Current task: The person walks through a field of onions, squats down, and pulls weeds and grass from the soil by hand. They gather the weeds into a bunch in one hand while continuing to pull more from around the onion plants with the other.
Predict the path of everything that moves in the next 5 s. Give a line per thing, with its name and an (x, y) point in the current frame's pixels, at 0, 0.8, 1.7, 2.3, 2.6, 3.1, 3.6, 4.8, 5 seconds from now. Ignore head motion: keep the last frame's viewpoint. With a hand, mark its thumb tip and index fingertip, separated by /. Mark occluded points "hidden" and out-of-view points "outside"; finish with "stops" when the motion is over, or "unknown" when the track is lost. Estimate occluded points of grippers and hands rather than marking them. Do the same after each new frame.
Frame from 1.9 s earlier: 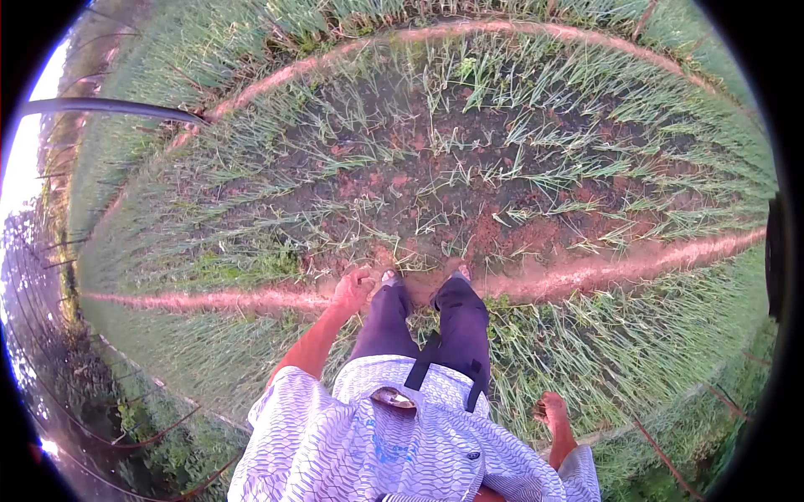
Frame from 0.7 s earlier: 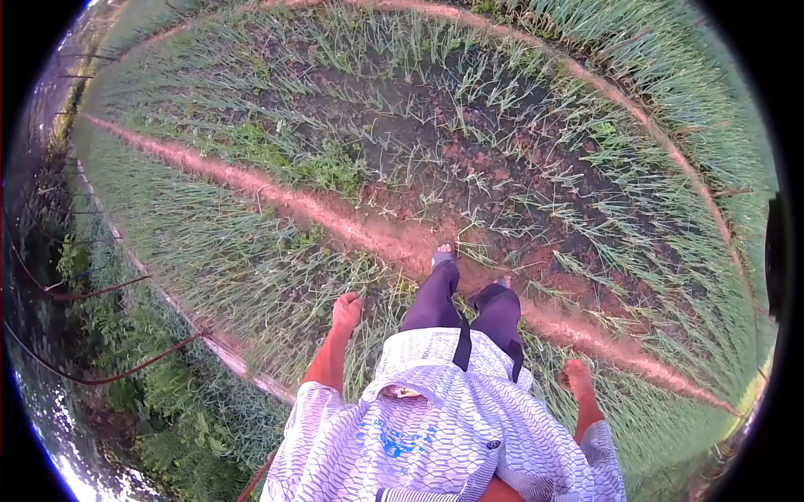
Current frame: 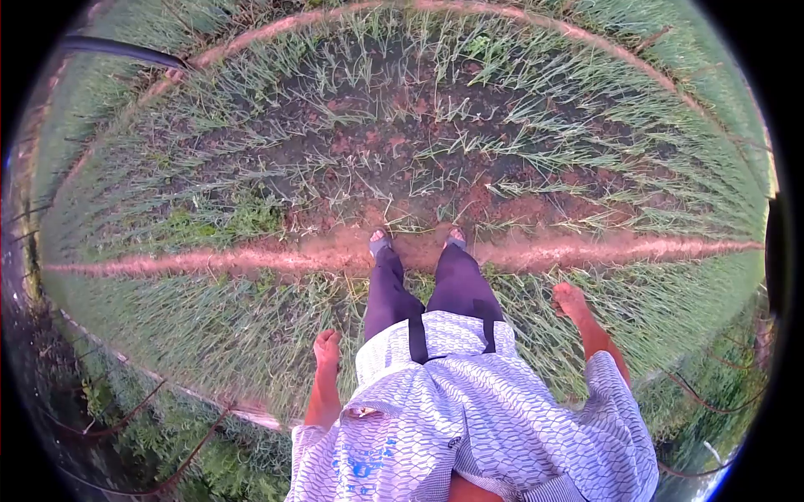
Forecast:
left hand: (335, 333)/(335, 332) (371, 287)/(366, 283) (412, 299)/(405, 297) (488, 291)/(476, 285) (481, 287)/(468, 282) (446, 317)/(441, 313) (488, 302)/(476, 297) (480, 131)/(477, 128) (472, 130)/(464, 124)
right hand: (555, 295)/(553, 294) (563, 338)/(561, 336) (586, 334)/(585, 332) (624, 314)/(621, 313) (613, 326)/(610, 325) (615, 315)/(612, 314) (628, 304)/(626, 301) (552, 233)/(552, 230) (556, 228)/(556, 226)

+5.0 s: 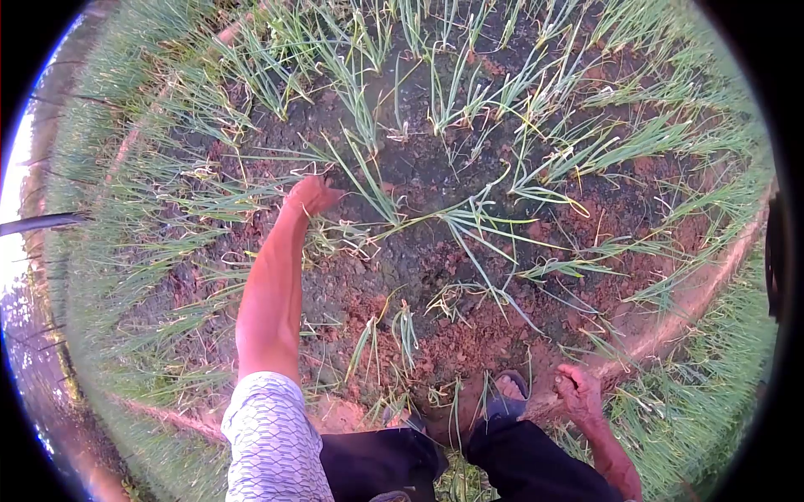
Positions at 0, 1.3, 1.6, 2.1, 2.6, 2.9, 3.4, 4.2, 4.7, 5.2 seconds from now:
bunch of broad-leaved weeds: hidden hidden hidden hidden (360, 42) (360, 42) (362, 43) (363, 40) (351, 49) (316, 58)
left hand: (335, 199)/(322, 191) (360, 181)/(328, 183) stops
right hand: (561, 382)/(561, 371) (428, 57)/(431, 55) (436, 31)/(440, 28) (437, 28)/(444, 27) (410, 15)/(412, 9) (415, 18)/(417, 20) (367, 43)/(359, 36) (354, 40)/(360, 37) (343, 48)/(350, 47) (309, 54)/(312, 52)

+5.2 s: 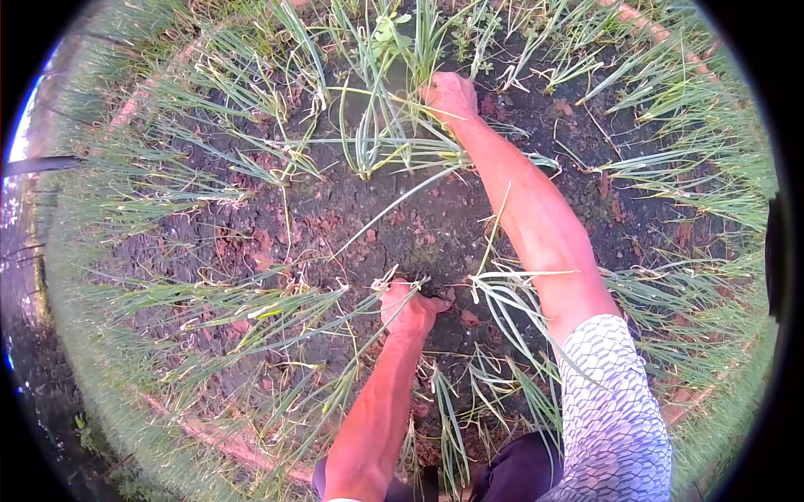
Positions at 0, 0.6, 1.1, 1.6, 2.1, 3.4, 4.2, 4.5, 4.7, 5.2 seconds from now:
bunch of broad-leaved weeds: (425, 92) (426, 103) (404, 116) (394, 44) (363, 68) (675, 438) hidden hidden hidden hidden
left hand: (445, 305)/(404, 287) (446, 303)/(406, 285) (450, 306)/(403, 284) (440, 304)/(401, 286) (438, 304)/(401, 286) (441, 311)/(409, 297) outside unknown
right hand: (424, 90)/(428, 87) (424, 108)/(426, 105) (418, 119)/(406, 117) (383, 79)/(385, 59) (373, 77)/(368, 65) (639, 450)/(653, 429) unknown

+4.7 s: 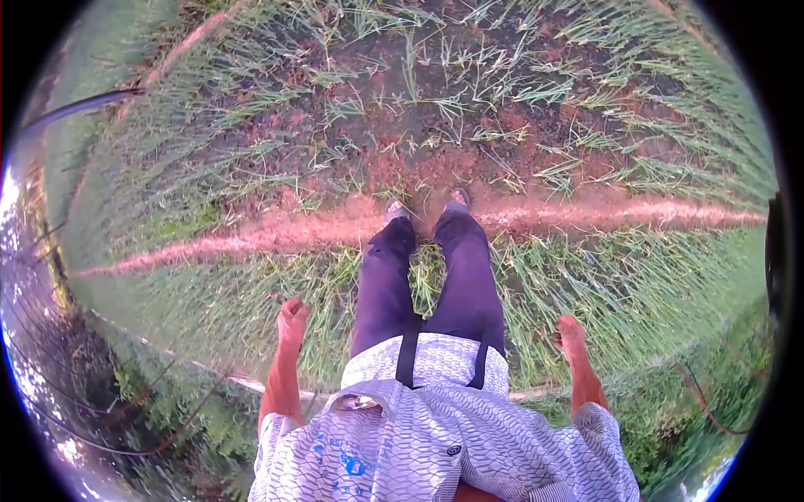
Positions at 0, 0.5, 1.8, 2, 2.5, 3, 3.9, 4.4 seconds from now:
left hand: (307, 307)/(303, 306) (348, 362)/(347, 362) (313, 386)/(314, 394) (291, 391)/(291, 399) (241, 373)/(243, 379) (199, 351)/(205, 355) (195, 337)/(205, 343) (162, 307)/(169, 310)
right hand: (561, 328)/(560, 325) (574, 297)/(579, 300) (261, 194)/(262, 191) (232, 205)/(235, 200) (200, 210)/(202, 206) (174, 227)/(172, 227) (145, 232)/(145, 231) (151, 237)/(154, 235)

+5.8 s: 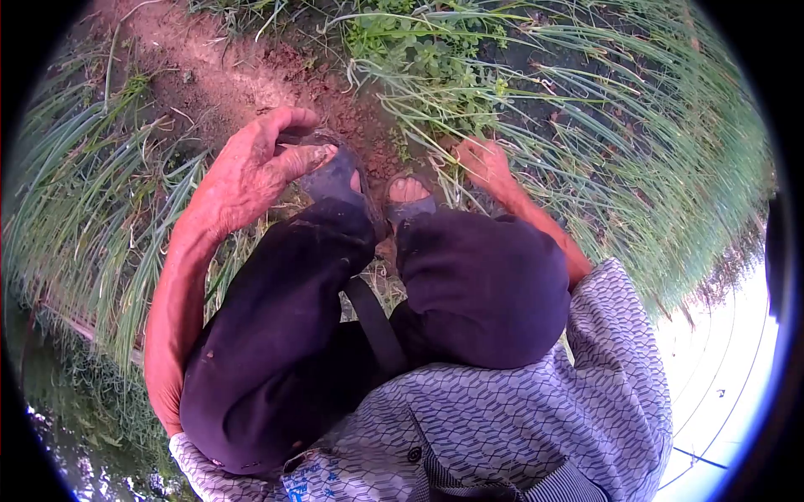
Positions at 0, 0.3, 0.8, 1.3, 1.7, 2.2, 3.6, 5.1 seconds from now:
bunch of small weeds and grass: (470, 123) (470, 123) (470, 123) (470, 123) (470, 123) (470, 123) (446, 100) (437, 102)
left hand: (323, 152)/(311, 126) (291, 220)/(291, 225) (299, 244)/(300, 240) (273, 215)/(275, 208) (284, 193)/(283, 182) (345, 149)/(336, 124) (357, 154)/(341, 136) (363, 160)/(362, 144)
right hand: (456, 153)/(458, 152) (447, 140)/(449, 130) (427, 145)/(432, 137) (432, 175)/(429, 160) (447, 165)/(442, 156) (433, 134)/(441, 116) (429, 132)/(432, 124) (424, 133)/(407, 115)

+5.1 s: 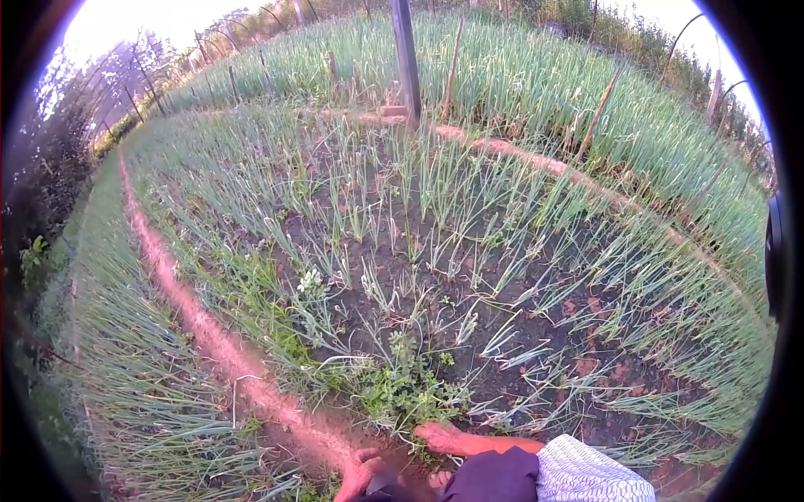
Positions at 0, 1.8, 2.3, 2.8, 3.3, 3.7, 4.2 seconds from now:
bunch of small weeds and grass: (425, 419) (450, 432) (403, 435) (365, 424) (361, 427) (360, 424) (423, 446)
left hand: (382, 461)/(382, 455) (408, 459)/(409, 453) (412, 447)/(401, 431) (373, 431)/(377, 426) (364, 434)/(370, 438) (370, 431)/(377, 423) (410, 460)/(414, 457)
right hand: (431, 439)/(417, 434) (447, 426)/(444, 432) (414, 453)/(412, 441) (388, 445)/(371, 427) (448, 435)/(436, 433) (472, 438)/(465, 437) (411, 439)/(400, 431)

